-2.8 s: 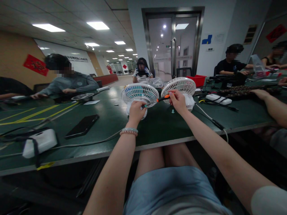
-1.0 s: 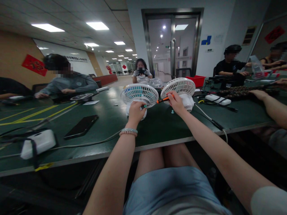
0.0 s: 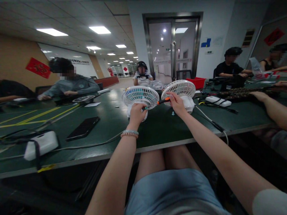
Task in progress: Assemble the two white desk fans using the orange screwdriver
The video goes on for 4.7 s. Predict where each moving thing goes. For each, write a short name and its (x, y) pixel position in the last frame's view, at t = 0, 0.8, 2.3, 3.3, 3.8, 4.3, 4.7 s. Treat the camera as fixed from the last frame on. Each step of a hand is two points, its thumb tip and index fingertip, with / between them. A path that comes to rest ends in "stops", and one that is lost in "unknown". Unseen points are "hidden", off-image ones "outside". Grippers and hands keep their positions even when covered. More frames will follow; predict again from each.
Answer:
orange and black screwdriver: (165, 100) (166, 100) (167, 102) (167, 119) (171, 121) (174, 121) (174, 121)
right hand: (170, 96)/(166, 95) (168, 97)/(166, 96) (166, 100)/(169, 102) (160, 119)/(163, 123) (164, 118)/(169, 120) (168, 120)/(172, 120) (169, 119)/(173, 118)

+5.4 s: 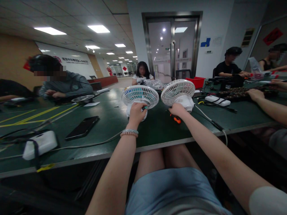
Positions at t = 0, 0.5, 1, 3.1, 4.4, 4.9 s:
left hand: (146, 109)/(147, 106) (145, 110)/(147, 106) (145, 111)/(147, 105) (130, 103)/(121, 103) (130, 103)/(119, 106) (130, 103)/(124, 108)
right hand: (169, 109)/(172, 109) (169, 105)/(171, 108) (157, 106)/(159, 109) (143, 120)/(144, 112) (147, 117)/(146, 109) (147, 115)/(147, 106)

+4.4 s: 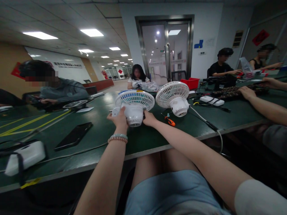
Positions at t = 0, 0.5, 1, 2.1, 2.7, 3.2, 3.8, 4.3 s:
white desk fan with blue blades: (135, 106) (135, 104) (131, 104) (129, 104) stops
left hand: (124, 108)/(113, 111) (124, 107)/(119, 113) (122, 110)/(120, 115) (121, 110)/(113, 107) (122, 109)/(114, 105) (123, 110)/(116, 105) (124, 110)/(118, 106) (149, 111)/(150, 108)
right hand: (142, 121)/(141, 113) (143, 119)/(142, 109) (142, 121)/(140, 112) (157, 118)/(158, 114) (149, 120)/(147, 119) (155, 115)/(158, 110) (160, 117)/(165, 111) unknown

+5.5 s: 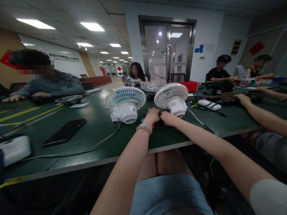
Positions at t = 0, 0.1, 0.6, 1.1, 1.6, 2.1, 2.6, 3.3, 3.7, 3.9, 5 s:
left hand: (158, 118)/(159, 114) (158, 116)/(160, 113) (160, 110)/(164, 106) (166, 107)/(167, 103) (164, 106)/(166, 106) (165, 107)/(167, 105) (166, 106)/(166, 104) (168, 110)/(169, 109) (168, 110)/(169, 109) (168, 110)/(169, 109) (166, 110)/(166, 107)
right hand: (163, 120)/(161, 119) (164, 119)/(161, 118) (164, 109)/(161, 107) (168, 107)/(166, 104) (167, 107)/(165, 104) (167, 107)/(165, 104) (167, 106)/(165, 105) (172, 104)/(168, 103) (172, 104)/(168, 104) (171, 104)/(168, 105) (170, 110)/(168, 109)

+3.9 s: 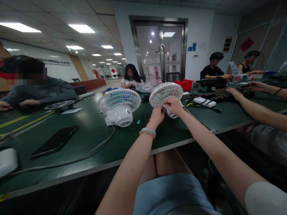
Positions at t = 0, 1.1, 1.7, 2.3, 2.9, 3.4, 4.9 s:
left hand: (164, 111)/(165, 109) (162, 111)/(162, 108) (159, 119)/(162, 119) (161, 108)/(162, 107) (162, 109)/(163, 109) (163, 111)/(163, 110) (148, 123)/(147, 120)
right hand: (166, 104)/(163, 105) (165, 110)/(164, 110) stops

